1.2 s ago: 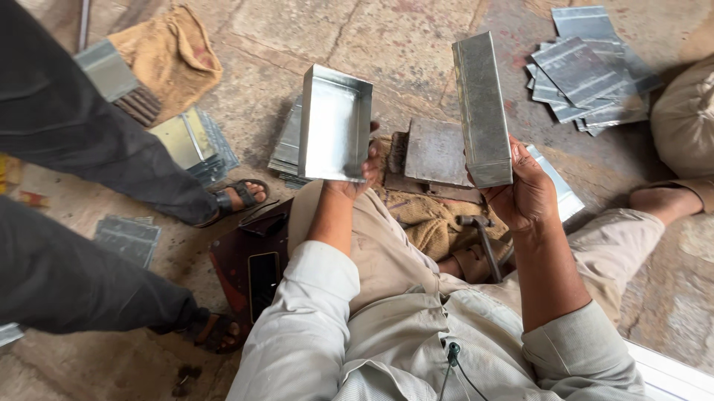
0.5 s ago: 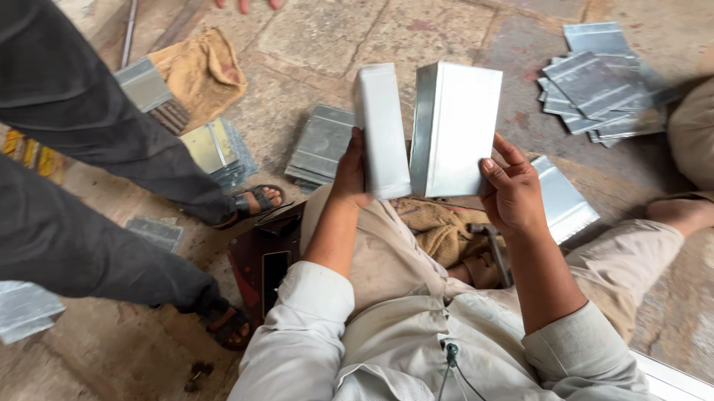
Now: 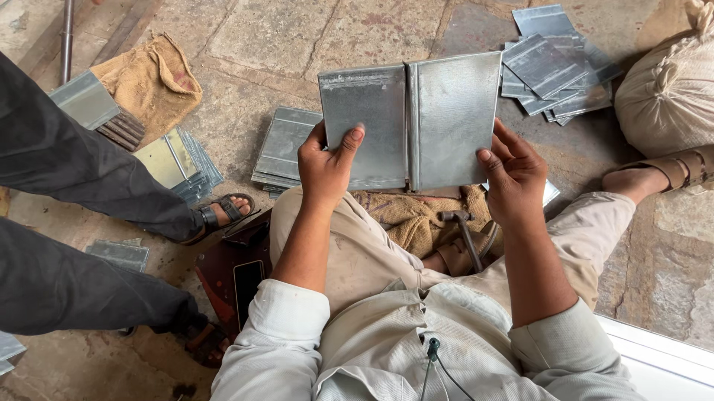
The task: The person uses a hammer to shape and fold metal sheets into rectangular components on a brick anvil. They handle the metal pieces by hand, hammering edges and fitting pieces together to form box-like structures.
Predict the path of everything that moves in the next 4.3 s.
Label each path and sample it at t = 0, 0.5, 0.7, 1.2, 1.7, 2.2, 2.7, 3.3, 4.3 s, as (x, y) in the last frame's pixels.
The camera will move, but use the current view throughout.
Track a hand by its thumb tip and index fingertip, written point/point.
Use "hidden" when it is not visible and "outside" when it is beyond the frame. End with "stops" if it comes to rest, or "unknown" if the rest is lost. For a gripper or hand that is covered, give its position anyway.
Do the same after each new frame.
shallow folded metal box: (364, 126) (364, 124) (364, 125) (365, 126) (317, 107) (227, 147) (265, 187) (371, 169) (382, 175)
shallow folded metal box: (454, 120) (455, 118) (455, 118) (455, 118) (456, 91) (358, 86) (386, 109) (457, 44) (444, 54)
left hand: (361, 130)/(353, 129) (363, 132)/(353, 125) (362, 131)/(352, 125) (362, 131)/(354, 126) (274, 123)/(307, 109) (229, 143)/(274, 115) (228, 181)/(273, 154) (349, 175)/(340, 169) (361, 174)/(350, 174)
right hand: (481, 152)/(490, 121) (480, 150)/(490, 120) (478, 149)/(489, 118) (480, 149)/(489, 120) (483, 127)/(489, 96) (402, 114)/(397, 85) (428, 133)/(429, 91) (474, 89)/(509, 39) (459, 102)/(481, 55)

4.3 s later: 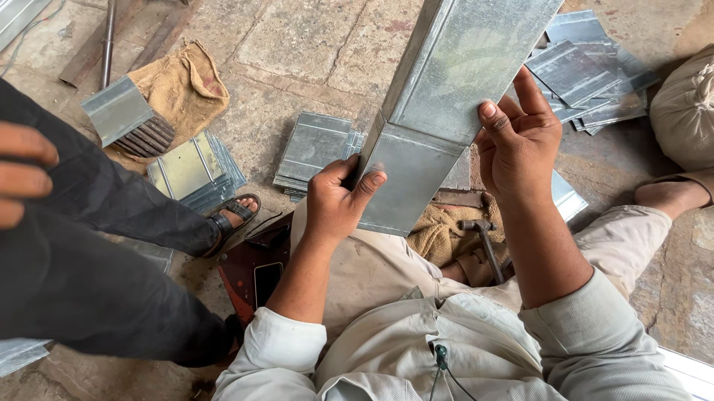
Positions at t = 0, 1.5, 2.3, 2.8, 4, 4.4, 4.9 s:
shallow folded metal box: (404, 178) (389, 181) (134, 185) (106, 204) hidden hidden hidden
shallow folded metal box: (469, 58) (442, 57) (281, 93) (282, 104) hidden hidden hidden
flat creased metal sheet: (315, 148) (315, 148) (315, 148) (315, 148) (315, 148) (360, 85) (358, 120)
left hand: (383, 177)/(371, 178) (363, 177)/(364, 176) (145, 194)/(176, 172) (128, 95)/(231, 145) (344, 180)/(319, 167) (350, 187)/(323, 169) (340, 203)/(321, 193)
right hand: (484, 106)/(507, 59) (457, 100)/(475, 57) (358, 140)/(368, 71) (348, 147)/(354, 82) (523, 255)/(528, 257) (508, 278)/(515, 272) (507, 275)/(511, 273)

